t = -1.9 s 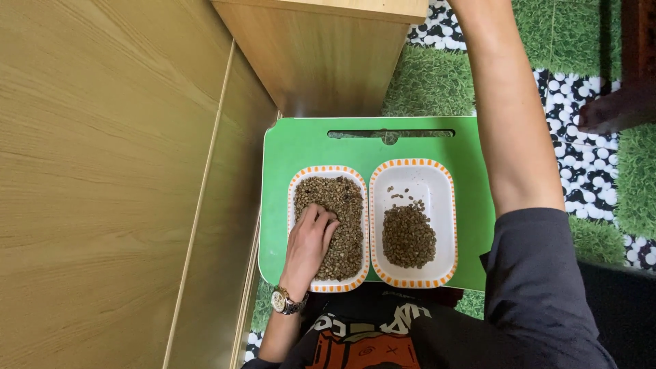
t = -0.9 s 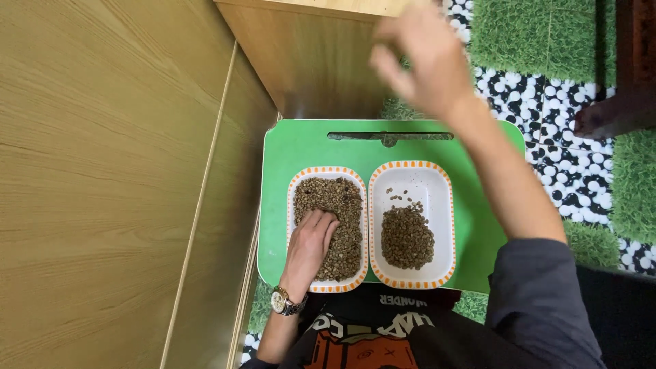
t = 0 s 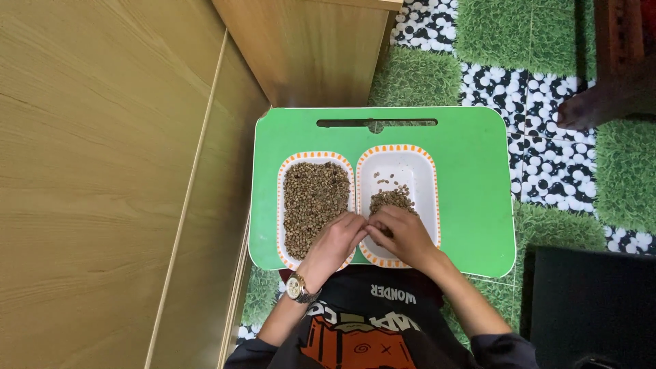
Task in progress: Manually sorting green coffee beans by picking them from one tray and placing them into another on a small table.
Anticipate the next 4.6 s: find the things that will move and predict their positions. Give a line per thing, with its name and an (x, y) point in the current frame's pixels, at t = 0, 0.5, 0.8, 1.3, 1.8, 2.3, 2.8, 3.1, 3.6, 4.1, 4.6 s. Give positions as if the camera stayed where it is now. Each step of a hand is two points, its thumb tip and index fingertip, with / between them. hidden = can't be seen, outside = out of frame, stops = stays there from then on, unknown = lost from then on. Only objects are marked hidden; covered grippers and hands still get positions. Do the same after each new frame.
green coffee bean: (367, 222) (391, 215) hidden hidden hidden hidden hidden hidden hidden hidden hidden
green coffee bean: hidden hidden hidden hidden (326, 201) (376, 227) (388, 224) hidden hidden hidden hidden
left hand: (367, 231)/(364, 230) (388, 225)/(385, 222) (352, 210)/(347, 201) (328, 206)/(325, 202) (329, 204)/(329, 205) (376, 233)/(377, 231) (385, 227)/(381, 228) (380, 220)/(380, 210) (333, 210)/(321, 204) (326, 207)/(328, 207) (325, 206)/(328, 206)
right hand: (370, 226)/(371, 226) (405, 225)/(407, 222) (401, 222)/(403, 219) (394, 228)/(396, 223) (391, 227)/(392, 222) (381, 228)/(378, 225) (394, 227)/(393, 224) (403, 223)/(402, 220) (394, 223)/(394, 219) (392, 226)/(391, 220) (388, 228)/(387, 222)

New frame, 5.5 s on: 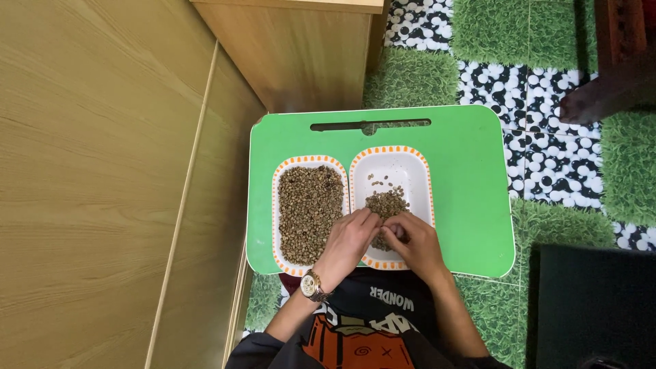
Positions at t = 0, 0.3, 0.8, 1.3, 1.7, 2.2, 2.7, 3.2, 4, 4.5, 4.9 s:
green coffee bean: hidden hidden hidden hidden hidden (337, 211) (371, 226) (378, 228) (390, 219) hidden hidden
left hand: (379, 225)/(373, 229) (359, 217)/(352, 218) (322, 208)/(319, 204) (316, 205)/(316, 209) (323, 208)/(316, 212) (333, 212)/(335, 214) (371, 232)/(371, 228) (377, 232)/(371, 232) (387, 229)/(387, 217) (330, 208)/(319, 203) (320, 205)/(320, 206)

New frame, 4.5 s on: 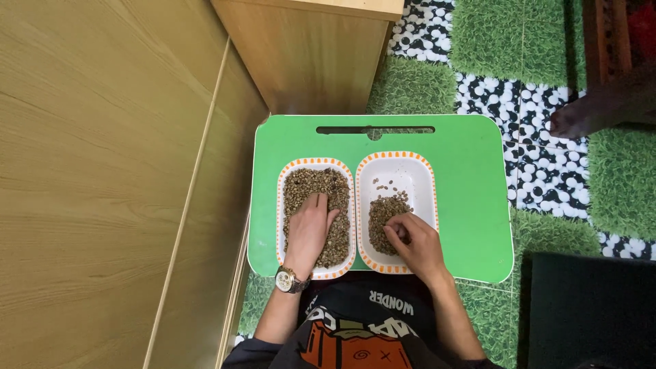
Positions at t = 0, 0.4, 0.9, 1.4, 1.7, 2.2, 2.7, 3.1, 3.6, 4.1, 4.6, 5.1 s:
green coffee bean: hidden hidden (326, 201) (345, 215) (391, 227) (394, 224) hidden hidden hidden hidden hidden hidden
green coffee bean: hidden hidden hidden hidden hidden hidden hidden hidden hidden (322, 205) (383, 233) (390, 233)
left hand: (337, 209)/(325, 204) (328, 206)/(327, 206) (322, 209)/(329, 201) (341, 218)/(347, 214) (382, 232)/(388, 227) (381, 231)/(393, 222) (384, 228)/(395, 213) (330, 209)/(314, 199) (321, 207)/(321, 206) (324, 207)/(324, 208) (380, 236)/(381, 235) (389, 234)/(382, 235)

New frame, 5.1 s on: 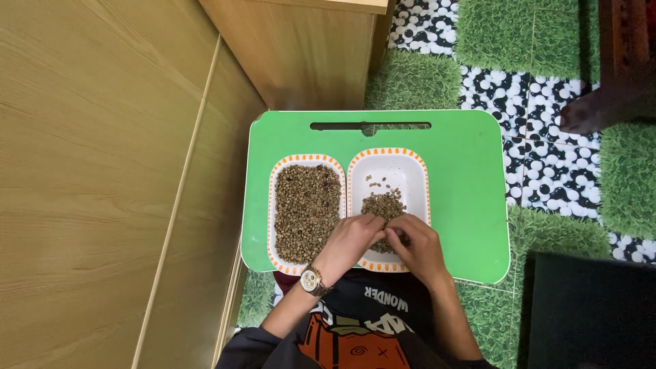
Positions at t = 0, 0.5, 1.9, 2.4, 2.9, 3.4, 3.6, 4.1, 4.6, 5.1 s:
left hand: (385, 229)/(378, 229) (372, 227)/(360, 231) (300, 215)/(301, 210) (307, 216)/(308, 212) (315, 204)/(306, 195) (316, 206)/(315, 206) (325, 207)/(327, 206) (406, 235)/(407, 233) (325, 203)/(320, 196) (314, 203)/(313, 202)
right hand: (388, 230)/(387, 230) (405, 221)/(405, 215) (322, 180)/(318, 179) (314, 181)/(314, 184) (371, 214)/(370, 213) (407, 230)/(405, 223) (405, 232)/(406, 226) (419, 234)/(420, 231) (408, 231)/(409, 227) (389, 230)/(392, 225)

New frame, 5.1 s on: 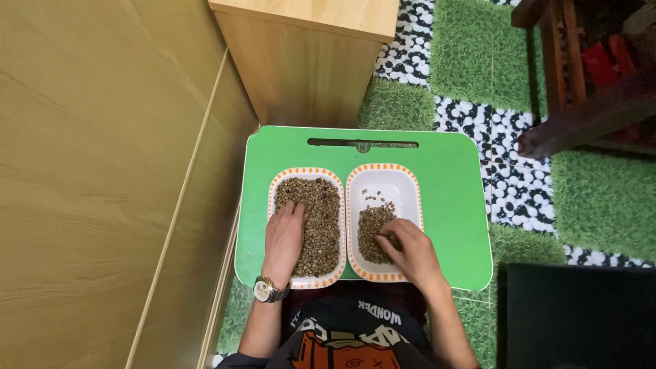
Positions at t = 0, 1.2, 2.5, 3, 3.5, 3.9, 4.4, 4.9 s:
left hand: (306, 213)/(304, 213) (354, 244)/(347, 242) (342, 220)/(338, 214) (304, 218)/(301, 214) (308, 219)/(307, 220) (306, 225)/(309, 222) (304, 228)/(309, 227) (327, 234)/(331, 231)
right hand: (380, 239)/(383, 234) (361, 241)/(361, 241) (389, 240)/(389, 239) (376, 241)/(377, 239) (368, 234)/(371, 231) (365, 238)/(367, 238) (355, 241)/(357, 240) (353, 240)/(353, 239)

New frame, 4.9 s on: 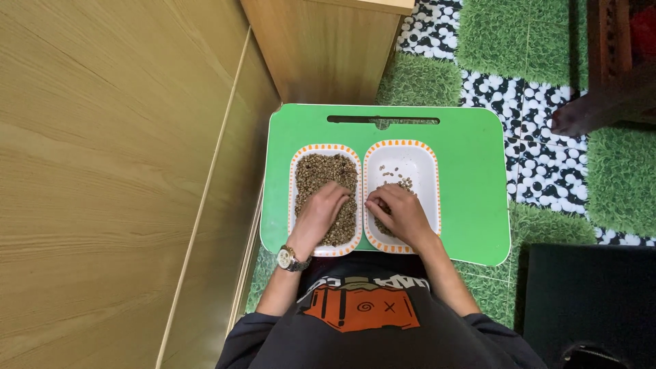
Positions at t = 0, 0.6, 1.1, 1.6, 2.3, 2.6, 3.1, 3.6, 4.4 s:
green coffee bean: (351, 195) (355, 196) (348, 195) (383, 193) hidden hidden hidden hidden hidden
green coffee bean: hidden hidden hidden hidden hidden hidden (321, 177) (370, 190) (389, 195)
left hand: (346, 197)/(350, 195) (352, 200)/(359, 195) (345, 199)/(351, 192) (377, 201)/(381, 191) (323, 183)/(312, 172) (317, 182)/(317, 174) (315, 184)/(325, 180) (364, 196)/(371, 191) (383, 199)/(390, 199)
right hand: (371, 203)/(371, 202) (357, 199)/(361, 198) (346, 200)/(348, 196) (388, 198)/(389, 195) (396, 204)/(399, 198) (391, 203)/(392, 199) (383, 200)/(383, 197) (367, 196)/(368, 185) (388, 201)/(388, 194)

